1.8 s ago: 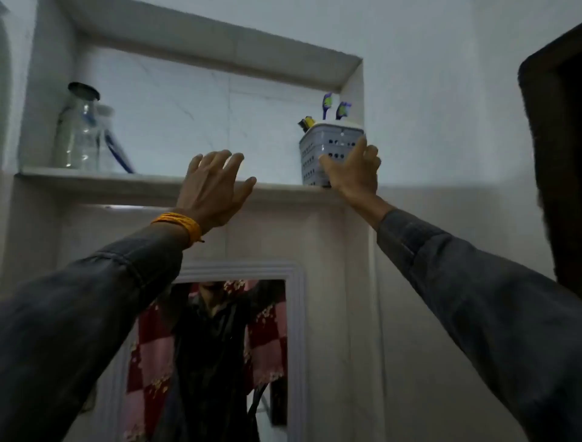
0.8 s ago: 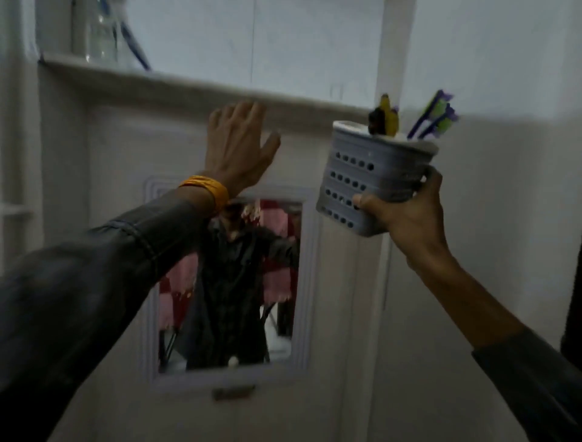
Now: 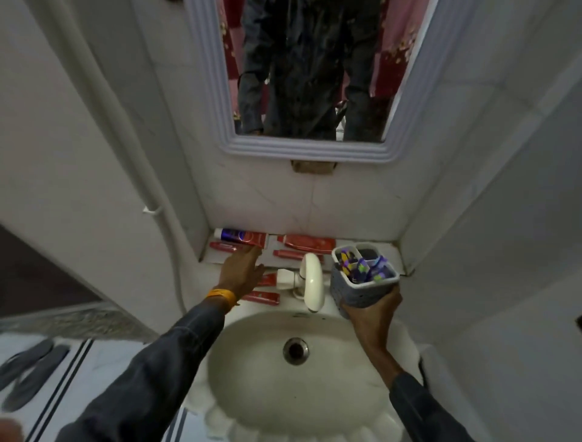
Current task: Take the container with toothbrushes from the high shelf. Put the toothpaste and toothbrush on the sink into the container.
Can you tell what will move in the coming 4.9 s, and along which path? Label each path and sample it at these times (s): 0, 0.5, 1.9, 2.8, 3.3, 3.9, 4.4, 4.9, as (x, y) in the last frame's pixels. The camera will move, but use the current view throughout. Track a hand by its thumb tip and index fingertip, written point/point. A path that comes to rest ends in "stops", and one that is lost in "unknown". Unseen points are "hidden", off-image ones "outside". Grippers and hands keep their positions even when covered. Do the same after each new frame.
large red toothpaste tube: (307, 243) (314, 241) (352, 272) (352, 273) hidden hidden hidden hidden
small red toothpaste tube: (296, 255) (296, 255) (317, 257) (334, 235) (355, 266) (361, 263) (353, 268) hidden
left hand: (264, 267)/(260, 253) (302, 245)/(300, 239) (318, 247)/(324, 250) (337, 241)/(338, 230) (347, 267)/(353, 264) (351, 261)/(350, 262) (348, 257)/(343, 260) (315, 239)/(313, 239)

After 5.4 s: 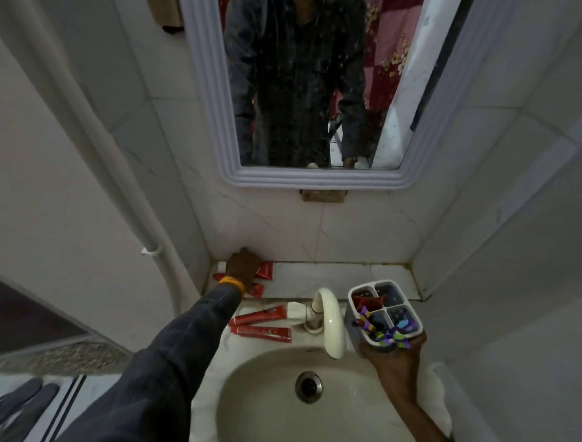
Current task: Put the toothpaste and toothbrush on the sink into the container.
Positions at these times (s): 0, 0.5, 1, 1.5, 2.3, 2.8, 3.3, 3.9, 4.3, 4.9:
gray perforated toothbrush holder: (383, 315) (383, 315) (386, 315) (386, 319) (385, 317) (386, 320) (387, 321) (384, 317) (386, 318) (390, 326)
purple and red toothpaste tube: (247, 269) (277, 251) (393, 261) (399, 299) (389, 297) hidden hidden hidden hidden hidden
small red toothpaste tube: (249, 288) (249, 288) (249, 288) (249, 288) (270, 267) (396, 281) (398, 302) hidden hidden hidden
small red toothpaste tube: (259, 316) (259, 316) (259, 316) (259, 316) (259, 316) (259, 316) (259, 316) (259, 316) (276, 317) (446, 318)
left hand: (259, 272)/(252, 261) (285, 248)/(274, 247) (388, 255)/(378, 247) (394, 290)/(379, 295) (276, 272)/(271, 270) (383, 269)/(381, 263) (382, 292)/(377, 288) (266, 311)/(258, 309) (267, 302)/(266, 289) (417, 296)/(417, 294)

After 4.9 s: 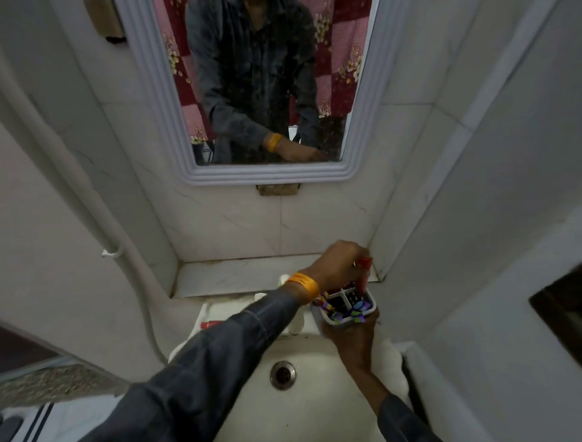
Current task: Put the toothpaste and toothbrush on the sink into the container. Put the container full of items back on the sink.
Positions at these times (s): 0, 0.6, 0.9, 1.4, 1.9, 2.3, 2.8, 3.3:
gray perforated toothbrush holder: (346, 304) (342, 298) (342, 297) (342, 297) (347, 307) (346, 306) (363, 250) (360, 249)
small red toothpaste tube: (363, 273) (351, 281) hidden hidden hidden hidden hidden hidden
small red toothpaste tube: (212, 324) (212, 324) (212, 324) (257, 251) (360, 285) hidden hidden hidden
left hand: (363, 272)/(364, 271) (329, 272)/(337, 273) (238, 326)/(236, 315) (266, 254)/(258, 252) (363, 281)/(355, 282) (355, 279)/(356, 278) (326, 240)/(318, 213) (322, 243)/(313, 225)
right hand: (318, 322)/(349, 295) (321, 327)/(345, 297) (319, 327)/(348, 294) (320, 327)/(352, 295) (319, 323)/(353, 295) (319, 325)/(352, 296) (337, 269)/(380, 253) (335, 268)/(375, 258)

